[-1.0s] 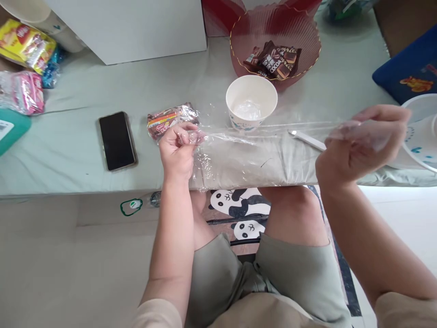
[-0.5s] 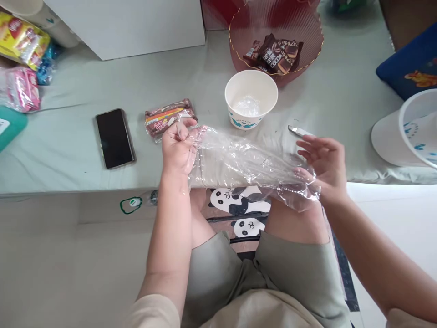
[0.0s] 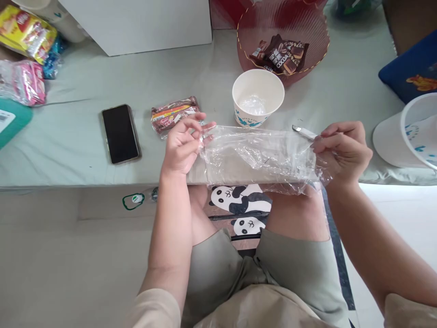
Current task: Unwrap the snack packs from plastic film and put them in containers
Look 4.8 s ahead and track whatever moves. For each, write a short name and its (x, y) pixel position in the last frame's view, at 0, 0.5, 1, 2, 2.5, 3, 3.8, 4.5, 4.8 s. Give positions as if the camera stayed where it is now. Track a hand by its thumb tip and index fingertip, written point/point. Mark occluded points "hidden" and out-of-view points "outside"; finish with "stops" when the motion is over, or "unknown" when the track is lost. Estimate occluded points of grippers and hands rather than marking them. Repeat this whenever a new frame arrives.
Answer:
clear plastic film: (261, 159) (261, 160) (259, 164) (267, 162) (267, 167) (267, 176) (255, 157) (255, 158) (255, 165)
left hand: (208, 139)/(199, 136) (219, 155)/(221, 149) (214, 151)/(219, 151) (227, 164)/(232, 168) (224, 161)/(227, 139) (227, 165)/(221, 138) (217, 128)/(206, 137) (219, 139)/(217, 125) (222, 147)/(217, 128)
right hand: (308, 141)/(311, 153) (305, 140)/(299, 141) (300, 138)/(299, 127) (299, 139)/(308, 134) (301, 148)/(311, 147) (298, 168)/(308, 157) (294, 157)/(304, 146) (303, 174)/(297, 179) (302, 172)/(296, 175)

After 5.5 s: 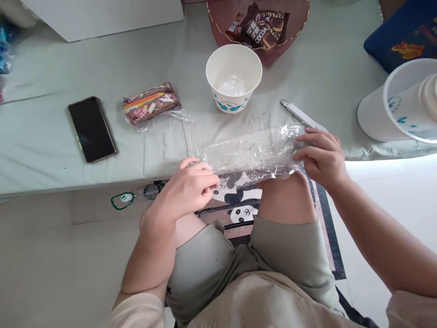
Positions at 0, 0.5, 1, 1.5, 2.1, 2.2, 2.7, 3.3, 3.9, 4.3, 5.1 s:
clear plastic film: (251, 157) (260, 164) (248, 173) (232, 176) (232, 148) (235, 143) (224, 153) (224, 150) (233, 138) (233, 147) (224, 157)
left hand: (204, 186)/(214, 194) (238, 157)/(237, 139) (228, 157)/(220, 156) (221, 170)/(207, 169) (207, 150)/(205, 123) unknown
right hand: (304, 154)/(296, 160) (290, 157)/(293, 158) (290, 162)/(305, 134) (254, 173)/(269, 129) (244, 142)/(248, 112) (249, 137)/(257, 105) (246, 136)/(257, 108) (231, 143)/(234, 134) (236, 140)/(239, 138) (254, 137)/(241, 143) (226, 170)/(235, 171)

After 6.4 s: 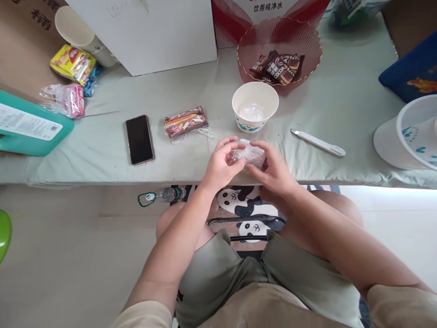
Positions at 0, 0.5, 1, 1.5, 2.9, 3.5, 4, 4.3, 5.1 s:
clear plastic film: (247, 155) (243, 152) (254, 94) hidden (249, 102) stops
clear plastic film: (187, 125) (187, 125) (187, 125) (187, 125) (238, 150) (238, 151) (239, 150) (234, 149) (241, 139)
bunch of red and yellow snack bars: (186, 122) (186, 122) (186, 122) (186, 122) (239, 152) (238, 151) (238, 149) (232, 148) (241, 139)
white utility knife: (318, 143) (318, 143) (318, 143) (318, 143) (318, 143) (318, 143) (318, 143) (315, 141) (261, 154)
left hand: (245, 160)/(245, 150) (239, 155)/(239, 147) (223, 142)/(223, 139) (207, 138)/(205, 128) (230, 150)/(226, 139) (228, 147)/(234, 145) (230, 149)/(230, 147) (224, 150)/(221, 148) (249, 143)/(239, 125)
right hand: (247, 166)/(247, 145) (253, 159)/(247, 154) (260, 101)/(258, 96) (215, 103)/(217, 106) (251, 149)/(245, 143) (246, 150)/(237, 150) (257, 150)/(251, 139) (304, 143)/(307, 132) (259, 148)/(255, 149)

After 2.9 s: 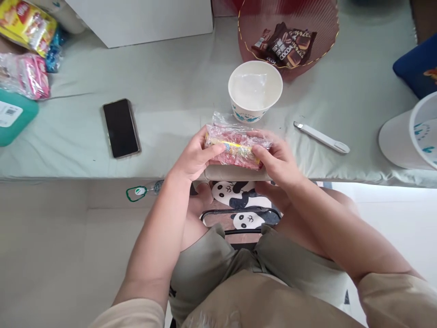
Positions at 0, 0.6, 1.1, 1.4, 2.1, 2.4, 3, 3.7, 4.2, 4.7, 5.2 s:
clear plastic film: (236, 145) (235, 145) (237, 144) (230, 143) (240, 132) (237, 122) (202, 119) (237, 144) (243, 144) (230, 140) (242, 142)
bunch of red and yellow snack bars: (236, 148) (234, 145) (235, 143) (229, 142) (240, 133) (237, 123) (200, 120) (235, 146) (244, 149) (240, 147) (242, 146)
white utility knife: (322, 138) (322, 138) (322, 138) (319, 137) (265, 153) (253, 144) (257, 152) (308, 135) stops
left hand: (227, 146)/(223, 132) (224, 141)/(232, 139) (226, 144)/(226, 141) (220, 145)/(217, 143) (250, 138)/(238, 116) (242, 135)/(236, 123) (185, 116)/(185, 116) (229, 140)/(219, 127) (212, 134)/(211, 139) unknown
right hand: (251, 146)/(245, 137) (245, 146)/(234, 145) (257, 146)/(251, 134) (307, 138)/(311, 126) (261, 146)/(256, 145) (246, 141)/(252, 145) (247, 150)/(254, 152) (259, 152)/(253, 147) (292, 140)/(279, 131) (277, 152)/(263, 151) (270, 145)/(263, 139)

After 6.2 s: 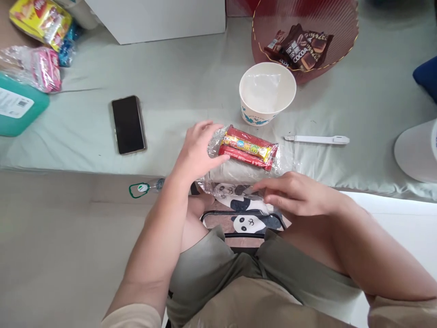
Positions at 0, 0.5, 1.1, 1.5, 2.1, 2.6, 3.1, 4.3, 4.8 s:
clear plastic film: (244, 167) (237, 173) (248, 171) (239, 163) (241, 167) (232, 165) (232, 158) (241, 154) (243, 154)
bunch of red and yellow snack bars: (249, 149) (249, 149) (249, 149) (248, 155) (252, 154) (245, 154) (250, 145) (305, 32) (305, 32)
left hand: (221, 151)/(221, 132) (209, 140)/(205, 141) (197, 128)/(199, 137) (191, 124)/(189, 124) (213, 136)/(216, 123) (199, 130)/(209, 114) (196, 133)/(208, 118) (196, 133)/(203, 116) (196, 132)/(196, 106)
right hand: (263, 196)/(253, 196) (276, 161)/(269, 149) (301, 123)/(299, 117) (266, 161)/(254, 150) (258, 166)/(255, 148) (252, 165)/(249, 149) (256, 162)/(250, 148) (310, 126)/(321, 114) (304, 129)/(302, 124)

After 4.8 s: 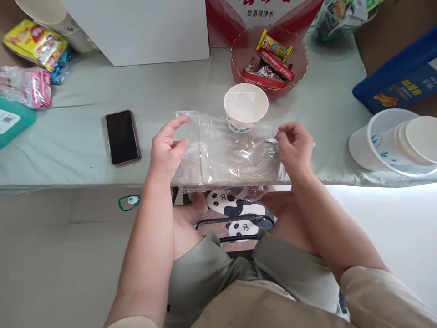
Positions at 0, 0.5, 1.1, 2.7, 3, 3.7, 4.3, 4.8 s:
clear plastic film: (231, 158) (233, 167) (224, 145) (247, 174) (252, 174) (233, 140) (240, 154) (241, 146)
left hand: (188, 140)/(188, 118) (205, 142)/(199, 140) (165, 116)/(165, 125) (172, 168)/(154, 145) (180, 162)/(155, 127) (202, 137)/(181, 107) (202, 139)/(190, 121) (201, 141)/(185, 121)
right hand: (278, 134)/(276, 130) (297, 118)/(296, 110) (267, 140)/(270, 134) (312, 160)/(331, 142) (313, 167)/(322, 132) (283, 129)/(283, 121) (280, 132)/(273, 134) (276, 140)/(285, 124)

